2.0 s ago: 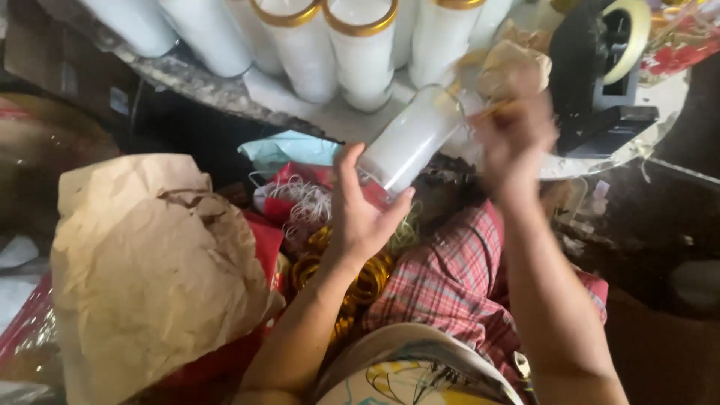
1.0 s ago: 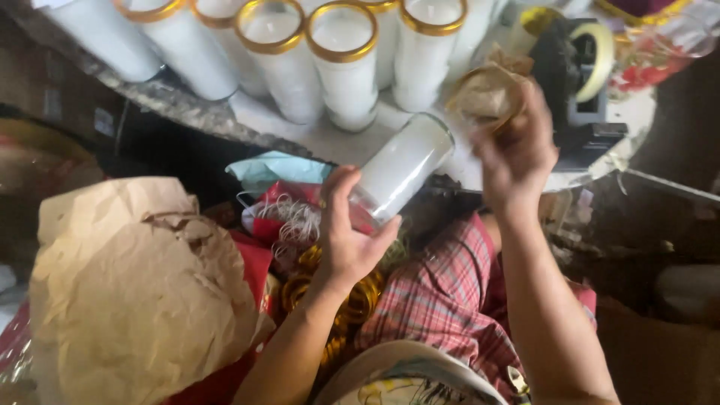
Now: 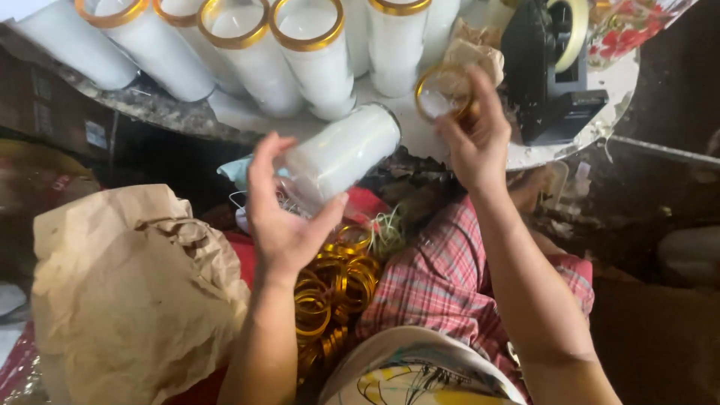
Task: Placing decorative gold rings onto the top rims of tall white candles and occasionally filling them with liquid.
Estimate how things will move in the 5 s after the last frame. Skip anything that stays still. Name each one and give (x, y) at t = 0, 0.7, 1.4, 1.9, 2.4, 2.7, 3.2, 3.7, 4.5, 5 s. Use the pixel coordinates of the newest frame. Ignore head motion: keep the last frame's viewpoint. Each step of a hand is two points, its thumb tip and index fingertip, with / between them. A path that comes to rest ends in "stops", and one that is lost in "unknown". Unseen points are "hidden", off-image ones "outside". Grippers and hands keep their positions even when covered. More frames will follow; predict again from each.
white candle in tall glass: (341, 155) (440, 101) (444, 100) (447, 100) (430, 154) (403, 157) (402, 165) (413, 161) (396, 170) (425, 110)
gold ring: (446, 93) (459, 58) (674, 98) (572, 132) (550, 114) (414, 166) (466, 87) (467, 88) (411, 153) (541, 93)
left hand: (341, 195)/(272, 136) (464, 119)/(415, 21) outside (470, 133)/(422, 57) (443, 195)/(413, 134) (414, 200)/(379, 159) (414, 201)/(383, 164) (426, 204)/(385, 163) (414, 200)/(378, 164) (448, 152)/(409, 98)
right hand: (444, 118)/(472, 66) (482, 34)/(472, 25) (677, 84)/(666, 48) (593, 115)/(599, 93) (534, 157)/(601, 90) (424, 200)/(435, 142) (462, 99)/(486, 63) (450, 91)/(469, 70) (470, 121)/(492, 96) (561, 101)/(560, 68)

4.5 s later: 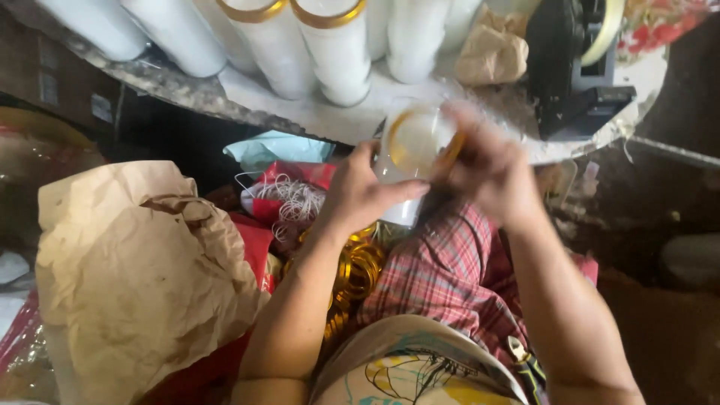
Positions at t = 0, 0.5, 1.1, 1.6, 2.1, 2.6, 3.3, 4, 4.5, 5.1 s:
white candle in tall glass: (407, 158) (442, 96) (468, 92) (469, 92) (471, 93) (472, 92) (480, 88) stops
gold ring: (425, 141) (567, 84) (480, 57) (481, 60) (482, 58) (485, 59) (491, 56) stops
strip of clear tape: hidden hidden hidden hidden hidden hidden (632, 58) (614, 112) (603, 147) (567, 158)
left hand: (425, 191)/(389, 151) (464, 142)/(426, 82) (492, 110)/(452, 10) (494, 108)/(463, 21) (495, 107)/(471, 21) (502, 99)/(466, 24) (539, 159)/(514, 103) (618, 149)/(625, 158) (597, 161)/(597, 157) (565, 161)/(566, 151)
right hand: (489, 109)/(516, 84) (589, 93)/(592, 57) (514, 35)/(488, 29) (509, 34)/(492, 18) (494, 56)/(488, 15) (519, 65)/(517, 36) (651, 73)/(669, 48) (689, 372)/outside (605, 122)/(604, 99) (569, 170)/(585, 117)

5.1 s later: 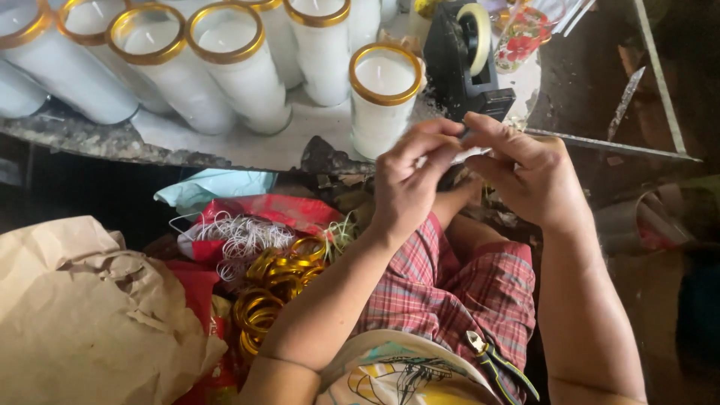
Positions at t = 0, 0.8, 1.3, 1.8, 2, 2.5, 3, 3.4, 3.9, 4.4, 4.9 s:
white candle in tall glass: (381, 104) (381, 104) (381, 104) (368, 119) (355, 104) (359, 87) (360, 109) (361, 114) (354, 107) (362, 101) (364, 102)
gold ring: (385, 73) (385, 73) (385, 73) (370, 93) (355, 72) (358, 60) (360, 83) (362, 88) (354, 76) (361, 73) (364, 72)
strip of clear tape: (464, 153) (525, 142) (488, 200) (432, 68) (397, 71) hidden hidden hidden hidden hidden hidden
left hand: (462, 155)/(460, 147) (329, 66)/(335, 71) (427, 123)/(356, 42) (381, 141)/(370, 58) (352, 115)/(306, 31) (389, 99)/(352, 73) (384, 143)/(332, 45) (389, 132)/(346, 53) (346, 124)/(322, 32) (383, 115)/(337, 37) (508, 171)/(500, 173)
right hand: (470, 163)/(469, 117) (530, 177)/(548, 144) (497, 220)/(512, 184) (440, 59)/(432, 32) (424, 100)/(397, 55) (433, 158)/(430, 150) (382, 111)/(377, 96) (428, 141)/(426, 143) (397, 84)/(403, 53) (379, 82)/(382, 46) (498, 69)/(515, 48)

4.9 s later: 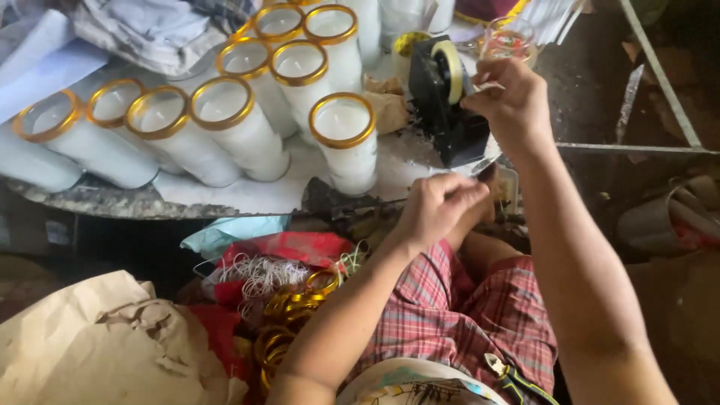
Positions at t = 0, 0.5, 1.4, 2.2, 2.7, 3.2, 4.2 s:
white candle in tall glass: (348, 144) (348, 144) (348, 144) (348, 144) (348, 144) (349, 148) (348, 170)
gold ring: (342, 119) (342, 119) (342, 119) (342, 119) (342, 119) (343, 125) (341, 146)
strip of clear tape: (481, 88) (473, 121) (458, 176) (442, 215) (430, 213) (411, 185) (376, 130)
left hand: (486, 194)/(483, 195) (494, 160)/(502, 173) (461, 191)/(447, 170) (279, 144)/(285, 142) (316, 158)/(283, 120) (364, 160)/(335, 148) (350, 192)/(335, 114)
right hand: (466, 100)/(478, 80) (606, 313)/(612, 300) (478, 157)/(461, 132) (464, 225)/(465, 192) (433, 218)/(428, 205) (430, 93)/(436, 77) (376, 153)/(360, 125)

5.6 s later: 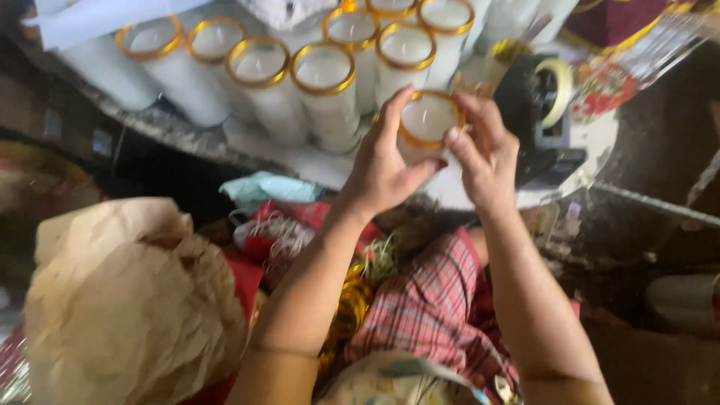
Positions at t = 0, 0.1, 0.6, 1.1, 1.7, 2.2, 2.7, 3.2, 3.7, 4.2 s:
white candle in tall glass: (426, 142) (423, 142) (392, 123) (390, 101) stops
gold ring: (430, 118) (428, 118) (394, 93) (393, 68) stops
white candle in tall glass: hidden hidden hidden hidden (301, 33) (301, 33) (301, 33) (325, 26) (387, 70) (465, 125)
crumpled white cloth: (279, 11) (279, 11) (279, 11) (279, 11) (279, 11) outside outside outside hidden hidden
left hand: (445, 163)/(412, 87) (442, 160)/(406, 84) (392, 171)/(352, 144) (385, 146)/(360, 140) (355, 150)/(336, 141) (261, 21)/outside (275, 4)/outside (283, 35)/(299, 48) unknown
right hand: (453, 131)/(462, 92) (451, 134)/(462, 92) (395, 152)/(417, 118) (409, 132)/(421, 113) unknown

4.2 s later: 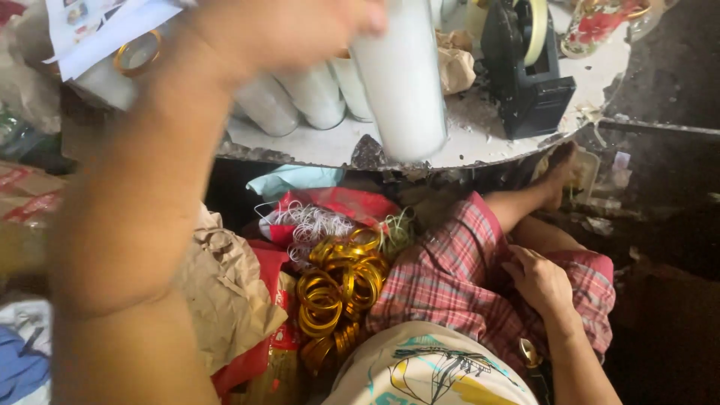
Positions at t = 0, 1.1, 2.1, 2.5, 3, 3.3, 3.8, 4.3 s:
white candle in tall glass: (402, 79) (405, 99) (411, 152) stops
gold ring: hidden hidden hidden hidden (354, 240) (334, 237) (324, 242) (324, 161)
gold ring: hidden hidden hidden hidden hidden hidden (333, 241) (382, 237)
tied bundle of gold rings: (340, 290) (340, 290) (340, 290) (330, 296) (332, 291) (318, 289) (292, 286) (285, 274)
left hand: (376, 16)/(355, 38) (407, 143)/(387, 97) (299, 204)/(292, 193) (357, 246)/(357, 250) (357, 247)/(351, 256) (334, 242)/(335, 238) (341, 252)/(338, 251) (339, 175)/(331, 175)
right hand: (506, 265)/(512, 246) (501, 269)/(506, 250) (498, 273)/(501, 256) (497, 275)/(497, 257) (496, 276)/(497, 257) (451, 272)/(447, 249) (331, 271)/(332, 256) (393, 259)/(392, 251)

